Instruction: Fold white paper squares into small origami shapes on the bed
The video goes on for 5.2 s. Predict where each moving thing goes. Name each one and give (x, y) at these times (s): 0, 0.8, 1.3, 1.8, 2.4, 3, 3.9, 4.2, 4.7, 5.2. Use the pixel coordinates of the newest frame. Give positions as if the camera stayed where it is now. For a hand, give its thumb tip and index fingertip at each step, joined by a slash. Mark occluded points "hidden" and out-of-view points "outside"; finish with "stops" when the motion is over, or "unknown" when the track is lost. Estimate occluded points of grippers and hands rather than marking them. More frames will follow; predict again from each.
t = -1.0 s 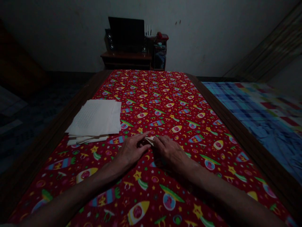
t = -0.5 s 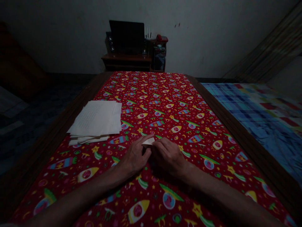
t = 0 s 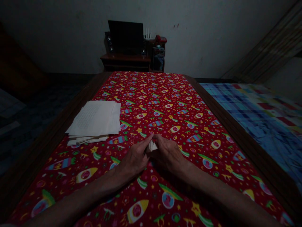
left hand: (148, 150)/(154, 134) (149, 148)/(153, 131) (148, 149)/(152, 130) (142, 147)/(147, 144) (141, 154)/(153, 147) (137, 162)/(152, 156) (139, 159)/(156, 149) (135, 162)/(155, 154) (138, 164)/(156, 156) (139, 170)/(157, 160)
right hand: (157, 150)/(152, 139) (157, 147)/(153, 144) (154, 147)/(147, 139) (157, 146)/(152, 141) (161, 153)/(154, 148) (158, 155)/(154, 150) (156, 148)/(152, 143) (156, 153)/(151, 145) (156, 151)/(153, 146) (157, 148)/(153, 142)

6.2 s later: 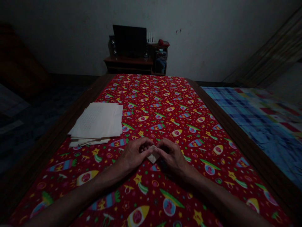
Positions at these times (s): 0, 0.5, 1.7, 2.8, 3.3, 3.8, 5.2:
small folded paper origami: (153, 154) (154, 156) (153, 161) (154, 151) (156, 151) (154, 154) (145, 150)
left hand: (152, 149)/(153, 148) (153, 149)/(155, 151) (147, 150)/(149, 152) (150, 154)/(151, 153) (153, 156)/(158, 151) (153, 150)/(157, 148) (146, 152)/(148, 148)
right hand: (156, 149)/(157, 151) (158, 150)/(157, 152) (159, 154)/(160, 156) (165, 153)/(163, 153) (165, 152)/(164, 154) (163, 150)/(161, 150) (153, 154)/(151, 153)

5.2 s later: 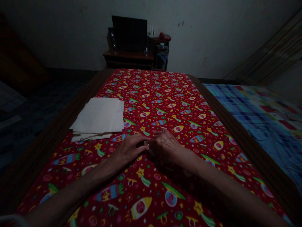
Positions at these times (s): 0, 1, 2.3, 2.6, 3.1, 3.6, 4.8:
small folded paper origami: (148, 144) (149, 145) (209, 111) stops
left hand: (148, 147)/(150, 143) (147, 146)/(149, 144) (141, 140)/(148, 139) (141, 139)/(148, 137) (114, 130)/(114, 119) (110, 132)/(109, 117) (101, 125)/(102, 126)
right hand: (155, 149)/(153, 148) (154, 152)/(151, 148) (214, 102)/(213, 104) (190, 123)/(193, 130) (178, 131)/(179, 135) stops

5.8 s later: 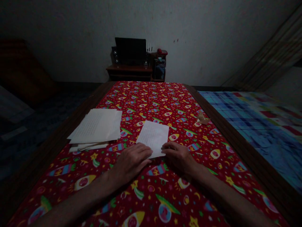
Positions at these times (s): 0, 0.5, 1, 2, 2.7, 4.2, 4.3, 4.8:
left hand: (149, 160)/(152, 156) (134, 151)/(142, 146) (138, 148)/(142, 147) (139, 145)/(142, 137) (139, 139)/(139, 144) (141, 145)/(152, 137) (142, 146)/(152, 137) (148, 144)/(153, 135)
right hand: (166, 153)/(162, 154) (167, 154)/(163, 154) (168, 152)/(163, 152) (168, 146)/(167, 149) (168, 145)/(169, 150) (164, 135)/(165, 139) stops

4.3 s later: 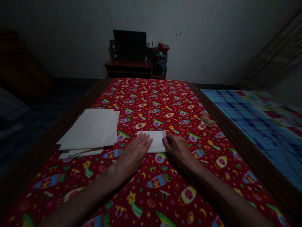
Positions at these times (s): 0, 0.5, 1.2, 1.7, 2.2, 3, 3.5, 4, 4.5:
white paper sheet: (153, 141) (153, 142) (152, 142) (153, 141) (152, 143) (152, 142) (152, 141) (151, 155) (153, 153)
left hand: (141, 152)/(153, 142) (148, 150)/(153, 139) (150, 151)/(158, 141) (150, 151)/(154, 143) (140, 149)/(146, 138) (143, 155)/(142, 138) (138, 152)/(147, 143) (141, 166)/(147, 161) (141, 162)/(143, 163)
right hand: (165, 139)/(167, 143) (165, 140)/(167, 144) (166, 140)/(164, 134) (150, 168)/(150, 145) (162, 169)/(162, 148) (152, 157)/(147, 150) (151, 154)/(147, 152) (163, 174)/(153, 164) (165, 166)/(162, 169)

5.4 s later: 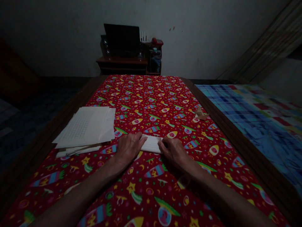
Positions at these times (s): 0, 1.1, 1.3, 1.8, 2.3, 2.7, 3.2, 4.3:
left hand: (145, 138)/(140, 139) (155, 159)/(158, 143) (155, 158)/(159, 144) (155, 159)/(158, 147) (146, 165)/(150, 150) (143, 166)/(147, 150) (144, 165)/(148, 150) (141, 153)/(150, 142)
right hand: (160, 142)/(163, 149) (161, 143)/(165, 150) (161, 142)/(165, 150) (164, 144)/(161, 137) (162, 174)/(158, 153) (153, 174)/(150, 153) (159, 171)/(154, 154) (162, 150)/(159, 151)

